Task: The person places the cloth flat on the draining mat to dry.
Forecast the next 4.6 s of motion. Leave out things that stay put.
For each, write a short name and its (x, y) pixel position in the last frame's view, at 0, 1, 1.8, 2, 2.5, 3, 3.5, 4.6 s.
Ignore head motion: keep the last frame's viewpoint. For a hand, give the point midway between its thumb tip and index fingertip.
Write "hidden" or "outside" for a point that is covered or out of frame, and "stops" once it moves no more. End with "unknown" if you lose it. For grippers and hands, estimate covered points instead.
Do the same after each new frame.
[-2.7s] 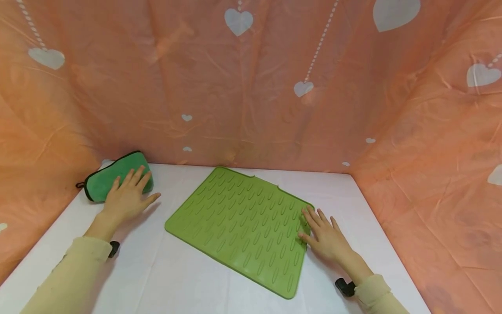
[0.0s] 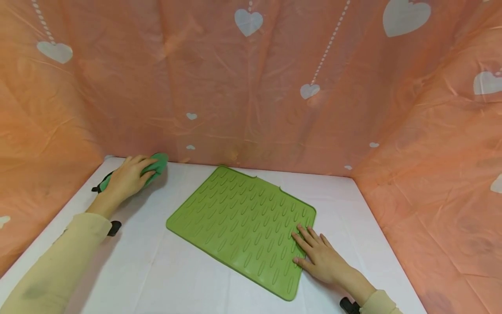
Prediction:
green cloth with black trim: (135, 175) (197, 170) (240, 209) (241, 218) (241, 227) (241, 228) (240, 227) (241, 224)
left hand: (153, 166) (211, 164) (257, 206) (258, 221) (252, 241) (246, 220) (219, 201) (214, 204)

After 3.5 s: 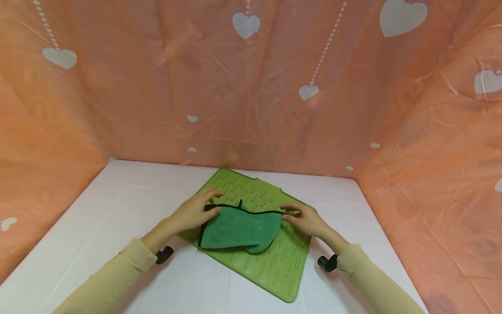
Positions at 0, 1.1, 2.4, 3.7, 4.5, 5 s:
green cloth with black trim: (240, 229) (241, 225) (254, 208) (253, 202) stops
left hand: (219, 202) (214, 205) (227, 174) (232, 179) (231, 177) (228, 197)
right hand: (279, 212) (278, 209) (297, 199) (291, 199) (293, 198) (278, 213)

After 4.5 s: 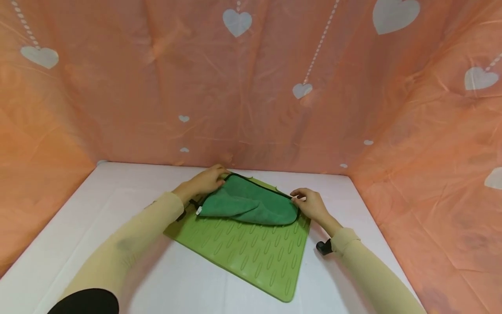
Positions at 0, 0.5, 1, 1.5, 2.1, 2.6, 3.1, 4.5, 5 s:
left hand: (225, 178) (222, 198) (220, 218) (217, 210) (215, 207) (216, 202) (217, 202) (205, 226) (201, 236)
right hand: (288, 198) (273, 214) (251, 224) (248, 218) (250, 216) (256, 211) (269, 211) (258, 235) (249, 240)

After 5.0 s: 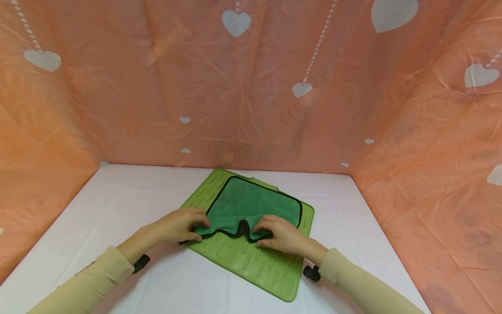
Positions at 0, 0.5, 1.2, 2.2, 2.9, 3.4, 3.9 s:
green cloth with black trim: (250, 212) (250, 212) (250, 214) (246, 228) stops
left hand: (202, 236) (201, 234) (200, 226) (187, 246) (211, 198) (222, 190) (224, 190)
right hand: (251, 239) (250, 240) (258, 247) (274, 283) (277, 224) (286, 205) (285, 207)

